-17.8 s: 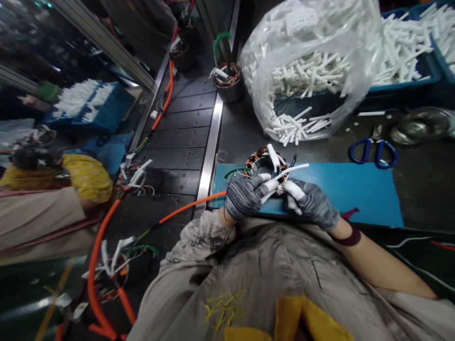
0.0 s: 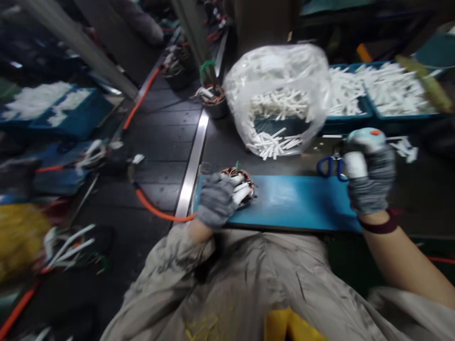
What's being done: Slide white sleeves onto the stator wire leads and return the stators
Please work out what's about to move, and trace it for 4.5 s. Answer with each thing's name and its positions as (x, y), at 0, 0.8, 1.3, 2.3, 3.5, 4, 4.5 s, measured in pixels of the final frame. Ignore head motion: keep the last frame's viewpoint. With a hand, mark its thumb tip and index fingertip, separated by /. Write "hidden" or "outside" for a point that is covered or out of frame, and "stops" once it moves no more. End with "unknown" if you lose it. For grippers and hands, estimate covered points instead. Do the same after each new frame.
copper-wound stator with orange cable: (236, 188) (234, 198) (231, 200) (237, 198) (238, 194) stops
bottle with pale teal lid: (366, 144) (357, 147) stops
left hand: (244, 188)/(242, 182) (236, 192)/(234, 189) (230, 197)/(233, 198) (240, 206)/(231, 181) (241, 213)/(229, 197) (243, 213)/(235, 203) (226, 210)/(231, 197)
right hand: (322, 164)/(318, 150) (235, 188)/(231, 189) (235, 193)/(237, 195) (253, 191)/(247, 182) (252, 212)/(263, 220) (257, 190)/(257, 195) (259, 188)/(250, 183)

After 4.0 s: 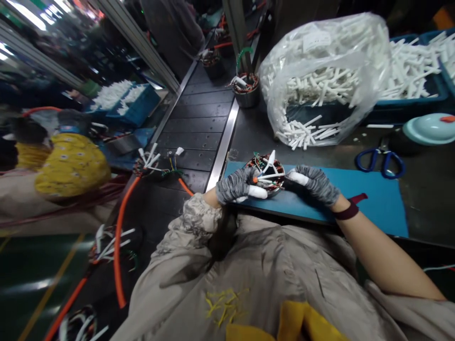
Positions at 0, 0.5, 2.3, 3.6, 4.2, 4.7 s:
white sleeve: hidden hidden hidden (321, 147) (294, 186) hidden
left hand: (269, 194)/(262, 185) (253, 190)/(258, 179) (266, 198)/(271, 184) (273, 196)/(276, 184) (273, 195)/(275, 185) (275, 196)/(277, 189)
right hand: (285, 175)/(283, 180) (287, 172)/(277, 167) unknown

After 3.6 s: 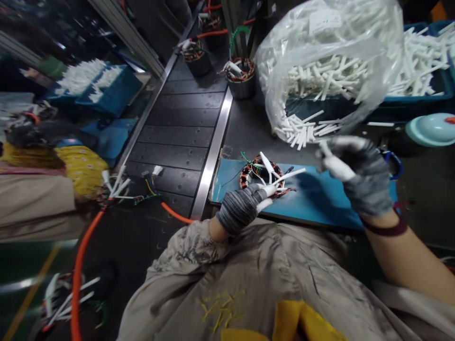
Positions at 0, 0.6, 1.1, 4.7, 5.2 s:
copper-wound stator with orange cable: (261, 180) (261, 179) (261, 181) (128, 185) (128, 185)
copper-wound stator with orange cable: (196, 58) (196, 58) (196, 58) (184, 63) (185, 112)
white sleeve: (325, 149) (294, 189) hidden hidden hidden
left hand: (271, 199)/(274, 186) (271, 199)/(274, 187) (273, 199)/(275, 190) (199, 75)/(186, 58) (209, 108)/(191, 100)
right hand: (320, 157)/(322, 146) (299, 193)/(291, 185) unknown

